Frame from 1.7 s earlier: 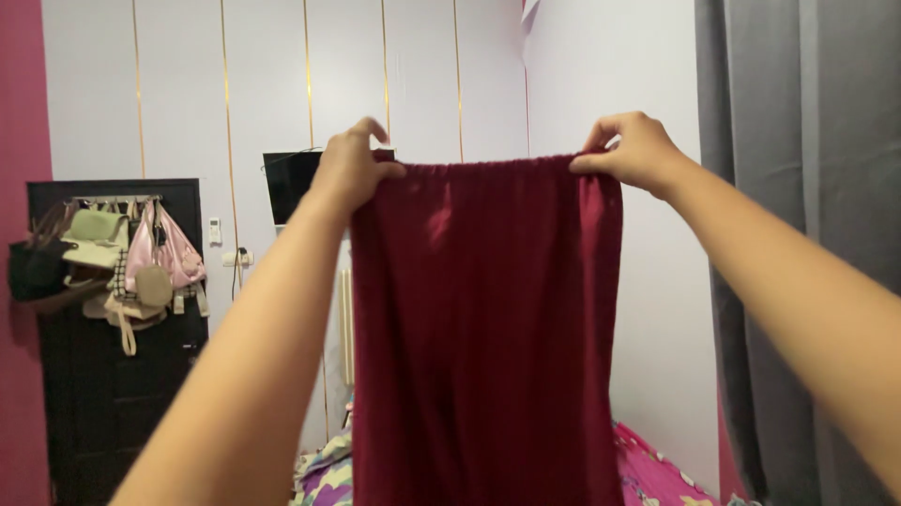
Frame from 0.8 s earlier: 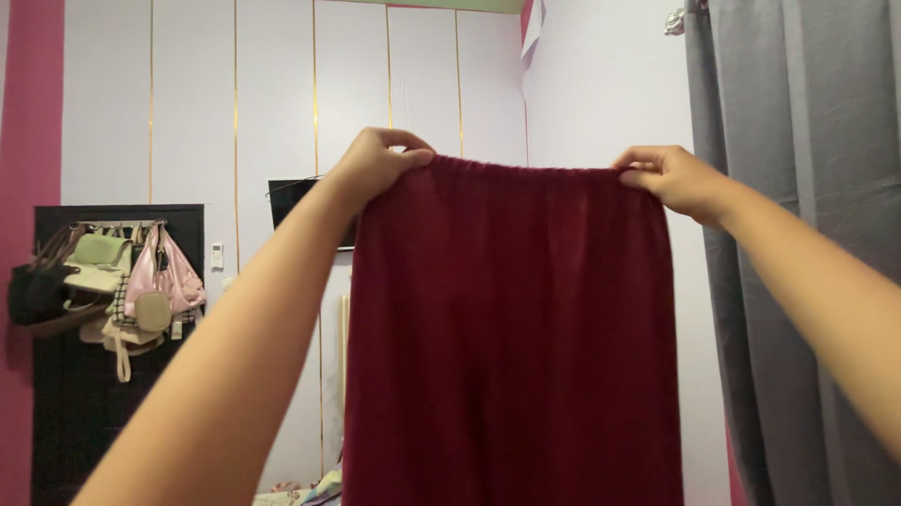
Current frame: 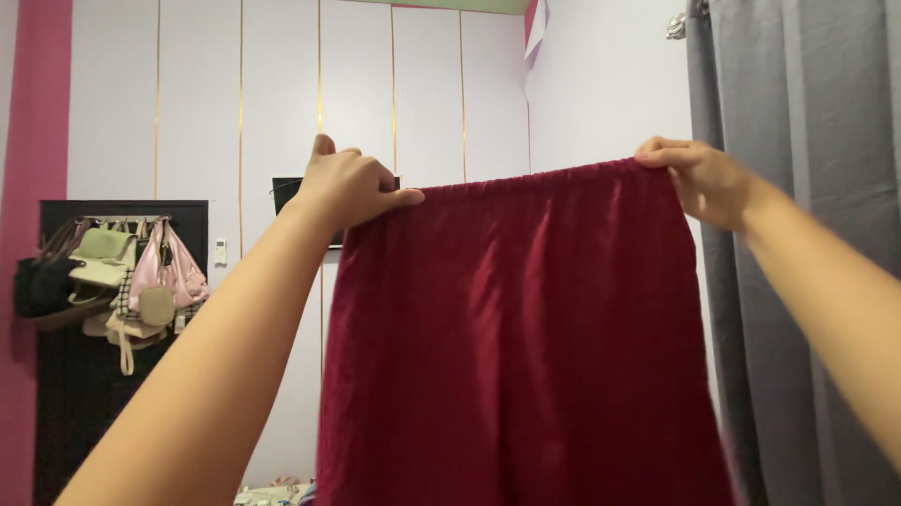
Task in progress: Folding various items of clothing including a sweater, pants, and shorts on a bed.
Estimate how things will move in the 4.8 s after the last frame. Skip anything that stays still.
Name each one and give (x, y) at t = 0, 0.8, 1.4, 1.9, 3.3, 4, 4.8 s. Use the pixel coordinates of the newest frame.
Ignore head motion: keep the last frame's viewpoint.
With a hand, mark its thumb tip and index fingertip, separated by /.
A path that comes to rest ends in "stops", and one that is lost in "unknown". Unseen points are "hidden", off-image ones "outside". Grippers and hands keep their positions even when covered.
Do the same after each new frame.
maroon pants: (521, 344) (488, 351) (539, 341) (491, 325) (474, 340) (485, 303) (476, 307)
left hand: (425, 200)/(383, 209) (480, 150)/(457, 151) (508, 132)/(503, 159) (468, 118)/(466, 109) (301, 164)/(311, 157) (377, 164)/(367, 140) (378, 163)/(362, 150)
right hand: (636, 157)/(639, 170) (537, 167)/(535, 168) (527, 149)/(509, 139) (525, 332)/(498, 375) (558, 272)/(551, 284) (561, 277)/(551, 284) (575, 281)/(569, 294)

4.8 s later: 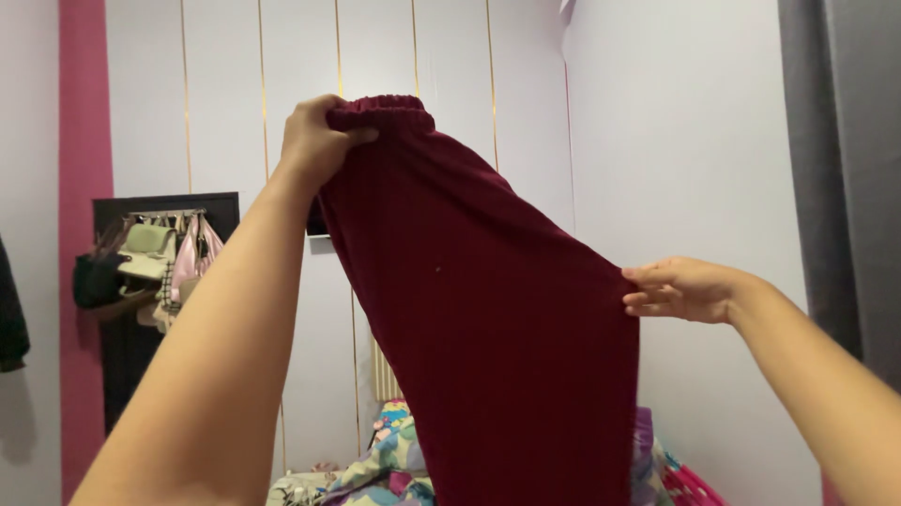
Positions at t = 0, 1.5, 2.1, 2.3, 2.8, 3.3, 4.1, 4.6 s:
maroon pants: (500, 309) outside outside outside outside outside outside outside
left hand: (375, 142)/(357, 126) outside outside outside outside outside outside outside
right hand: (624, 274)/(616, 289) outside outside outside outside unknown

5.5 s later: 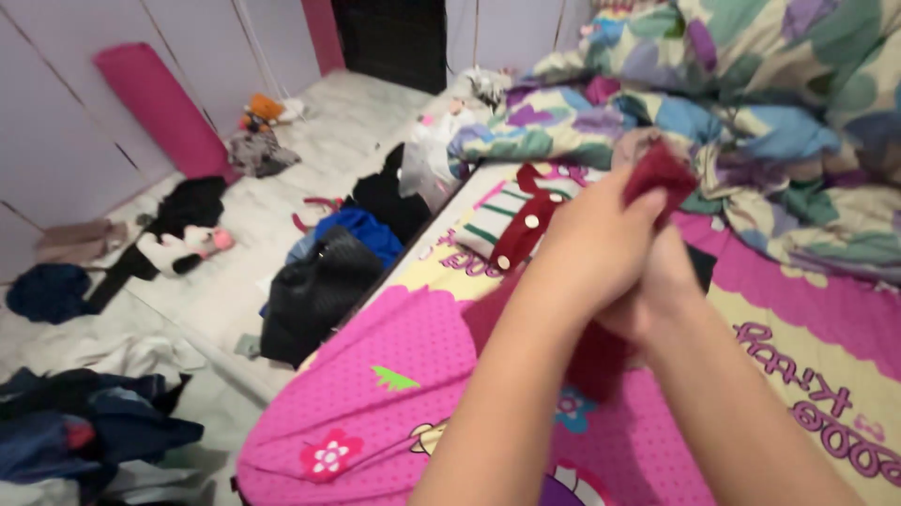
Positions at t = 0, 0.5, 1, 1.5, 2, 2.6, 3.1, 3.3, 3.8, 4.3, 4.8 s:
maroon pants: (598, 344) (531, 350) (641, 466) (600, 444) (570, 452) (581, 451) (588, 452) (582, 456) (580, 440) (733, 44) (734, 85)
left hand: (662, 194)/(658, 178) (730, 291)/(720, 285) outside/(776, 498) (568, 335)/(561, 347) (555, 414)/(513, 423) (474, 377)/(495, 385) (526, 379)/(497, 367) (488, 380)/(482, 392) (542, 389)/(494, 417) (636, 122)/(634, 120) (670, 179)/(664, 169)
right hand: (638, 187)/(589, 197) (590, 413)/(586, 416) outside (616, 388)/(617, 386) (596, 376)/(587, 376) (596, 361)/(593, 358) (616, 360)/(610, 358) (620, 364)/(628, 365) (574, 384)/(599, 380) (704, 161)/(671, 180) (724, 219)/(697, 238)

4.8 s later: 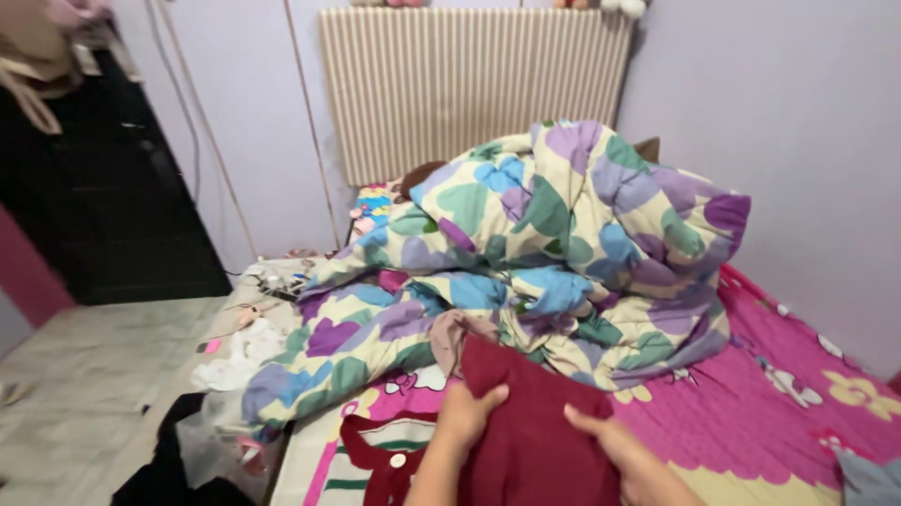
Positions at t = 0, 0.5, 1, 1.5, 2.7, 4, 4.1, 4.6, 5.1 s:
maroon pants: (535, 429) (521, 454) (553, 442) (552, 451) outside stops
light blue denim shorts: (873, 481) (873, 481) (873, 481) (873, 481) outside outside outside outside (518, 447)
left hand: (505, 390)/(493, 374) (494, 438)/(462, 440) (513, 410)/(478, 409) (546, 443)/(522, 404) outside outside outside outside outside
right hand: (565, 408)/(552, 424) (538, 450)/(578, 451) (571, 412)/(585, 412) (549, 447)/(548, 409) outside outside outside outside (820, 469)/(803, 446)

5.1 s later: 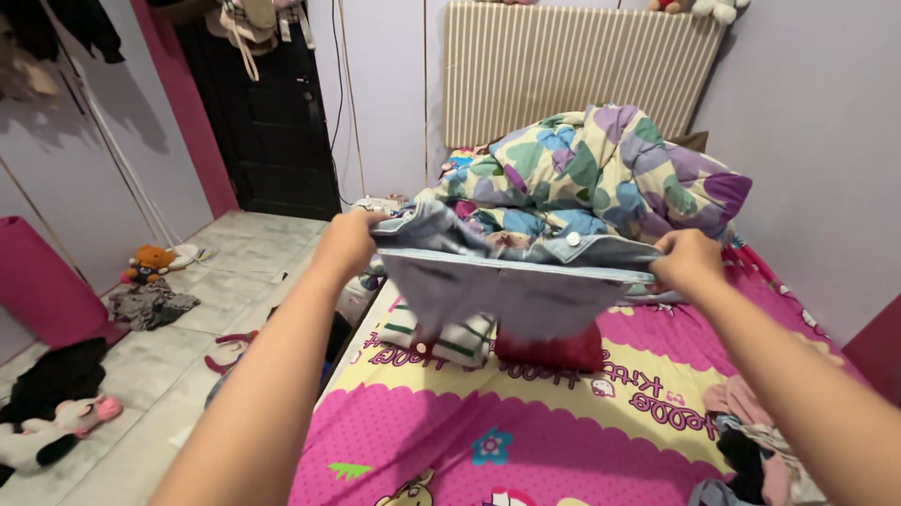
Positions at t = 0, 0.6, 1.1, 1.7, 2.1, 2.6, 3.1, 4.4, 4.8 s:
light blue denim shorts: (510, 278) (490, 419) (496, 443) (501, 452) (500, 445) (498, 434) (508, 444) (520, 363) (488, 416)
left hand: (367, 253)/(392, 225) (386, 493)/(409, 457) outside outside/(411, 491) outside (509, 478)/(496, 474) outside (521, 308)/(511, 310) (499, 372)/(496, 346)
right hand: (654, 274)/(651, 265) (611, 483)/(616, 474) outside outside outside outside/(560, 497) outside (515, 338)/(517, 299) (570, 419)/(563, 423)

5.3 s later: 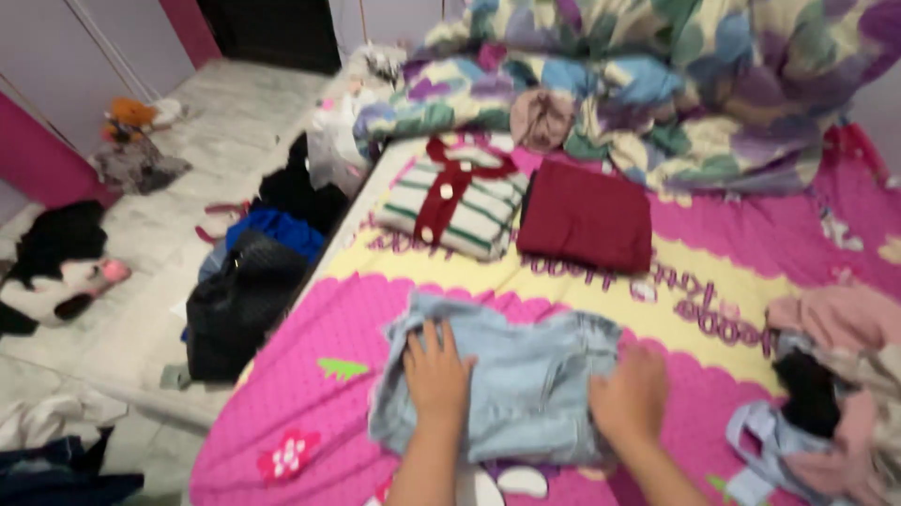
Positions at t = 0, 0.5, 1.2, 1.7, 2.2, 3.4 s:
light blue denim shorts: (504, 382) (521, 395) (515, 377) (523, 374) (605, 368) (565, 365)
left hand: (476, 359)/(446, 319) (477, 360)/(452, 319) (474, 299)/(431, 321) (461, 287)/(440, 274) (637, 343)/(616, 320) (557, 332)/(537, 331)
right hand: (598, 380)/(627, 353) (526, 447)/(553, 379) (549, 378)/(571, 322) (581, 379)/(648, 340) (679, 350)/(715, 333) (601, 340)/(582, 350)

